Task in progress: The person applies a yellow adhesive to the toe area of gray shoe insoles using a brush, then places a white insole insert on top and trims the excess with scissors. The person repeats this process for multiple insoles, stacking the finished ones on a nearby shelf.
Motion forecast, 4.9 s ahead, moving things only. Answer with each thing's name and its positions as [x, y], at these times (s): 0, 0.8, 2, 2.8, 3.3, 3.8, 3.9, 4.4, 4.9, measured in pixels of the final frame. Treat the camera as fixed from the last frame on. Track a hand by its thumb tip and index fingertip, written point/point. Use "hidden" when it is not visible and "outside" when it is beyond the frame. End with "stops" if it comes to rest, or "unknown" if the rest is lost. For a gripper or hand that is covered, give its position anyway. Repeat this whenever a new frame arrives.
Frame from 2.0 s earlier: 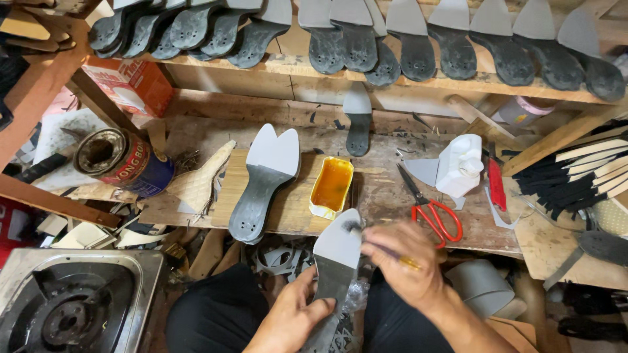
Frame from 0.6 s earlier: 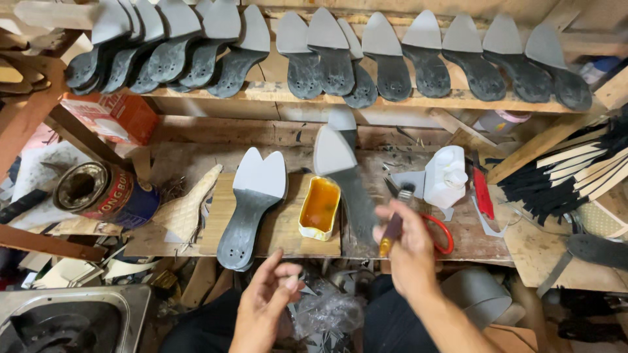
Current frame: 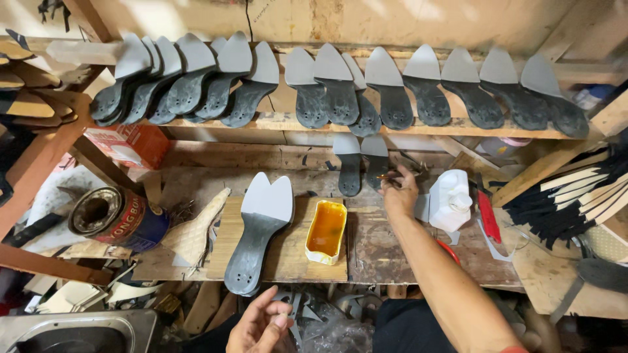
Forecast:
glue brush with yellow-tipped handle: [392, 176] [341, 221] [344, 301] [368, 302] [393, 295] [394, 303] [379, 323] [410, 269] [407, 302]
black insole with gray toe: [252, 231] [259, 224] [326, 326] [328, 326] [329, 330] [328, 327] [321, 328] [333, 330] [302, 295]
left hand: [282, 318]/[274, 292] [260, 254]/[248, 234] outside/[323, 312] outside/[330, 314] outside/[328, 318] outside/[326, 317] outside/[323, 314] outside/[332, 323] [310, 324]/[303, 290]
right hand: [378, 166]/[397, 146] [333, 231]/[337, 224] [333, 313]/[335, 301] [347, 302]/[351, 300] [368, 293]/[375, 278] [372, 302]/[377, 289] [362, 326]/[364, 313] [388, 270]/[391, 258] [387, 306]/[389, 289]

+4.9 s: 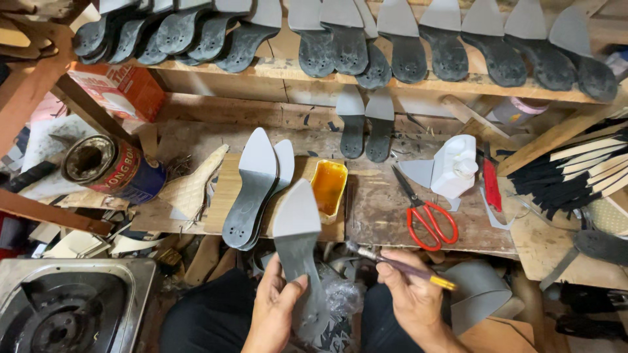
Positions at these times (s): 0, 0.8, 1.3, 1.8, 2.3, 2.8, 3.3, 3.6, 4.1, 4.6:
glue brush with yellow-tipped handle: [400, 265] [371, 146] [354, 137] [346, 182] [358, 179] [369, 184] [363, 202] [378, 208] [345, 258] [376, 252]
black insole with gray toe: [298, 253] [339, 128] [321, 123] stops
black insole with gray toe: [251, 187] [251, 187] [251, 187] [258, 181] [261, 188] [256, 179] [261, 216] [301, 256] [328, 273] [326, 276]
left hand: [305, 280]/[299, 249] [291, 272]/[283, 246] [283, 268]/[277, 247] [266, 208]/[255, 191] [293, 223]/[258, 200] [268, 217]/[242, 193] [283, 241]/[281, 234] [304, 269]/[306, 266] [328, 291]/[324, 273] [326, 292]/[317, 276]
right hand: [381, 268]/[383, 252] [363, 151]/[363, 116] [339, 135]/[340, 112] [340, 190]/[340, 186] [348, 188]/[351, 188] [360, 185]/[359, 199] [359, 197]/[355, 209] [366, 224]/[363, 215] [332, 266]/[336, 253] [362, 262]/[364, 253]

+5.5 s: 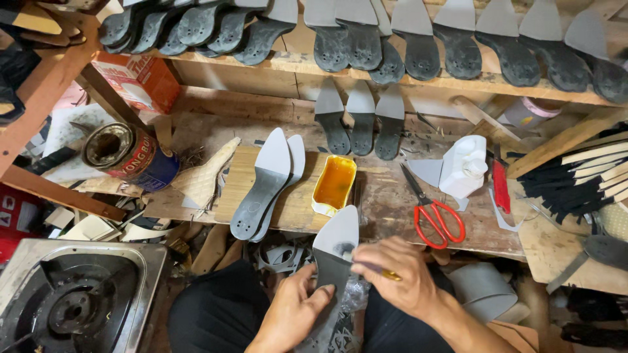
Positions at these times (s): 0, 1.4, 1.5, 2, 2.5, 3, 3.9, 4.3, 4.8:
glue brush with yellow-tipped handle: [371, 266] [371, 269] [358, 265] [415, 178] [419, 141] [363, 179] [371, 175] [358, 221] [354, 247]
black insole with gray toe: [332, 268] [306, 231] [305, 222] [392, 139] [418, 123] [421, 128] stops
black insole with gray toe: [265, 182] [265, 182] [265, 182] [265, 182] [265, 182] [270, 178] [284, 255] [315, 254] [320, 255]
left hand: [333, 290]/[336, 270] [313, 259]/[309, 238] [317, 250]/[312, 234] [289, 268]/[286, 246] [289, 263]/[285, 243] [276, 203]/[264, 187] [294, 261]/[293, 240] [323, 262]/[326, 244] [327, 263]/[331, 248]
right hand: [357, 268]/[360, 258] [360, 272]/[364, 244] [349, 282]/[357, 247] [404, 179]/[425, 149] [410, 136]/[438, 113] [356, 185]/[353, 176] [362, 186]/[367, 191] [344, 235]/[347, 223] [344, 255]/[350, 245]

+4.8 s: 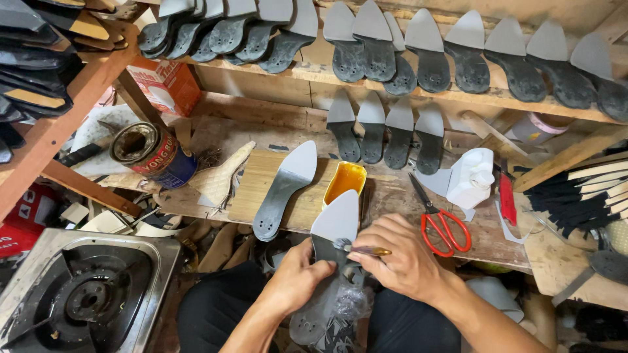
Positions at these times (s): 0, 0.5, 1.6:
glue brush with yellow-tipped handle: [361, 249] [383, 236] [383, 263]
right hand: [352, 257]/[358, 247] [360, 236]/[366, 224] [367, 268]/[373, 254]

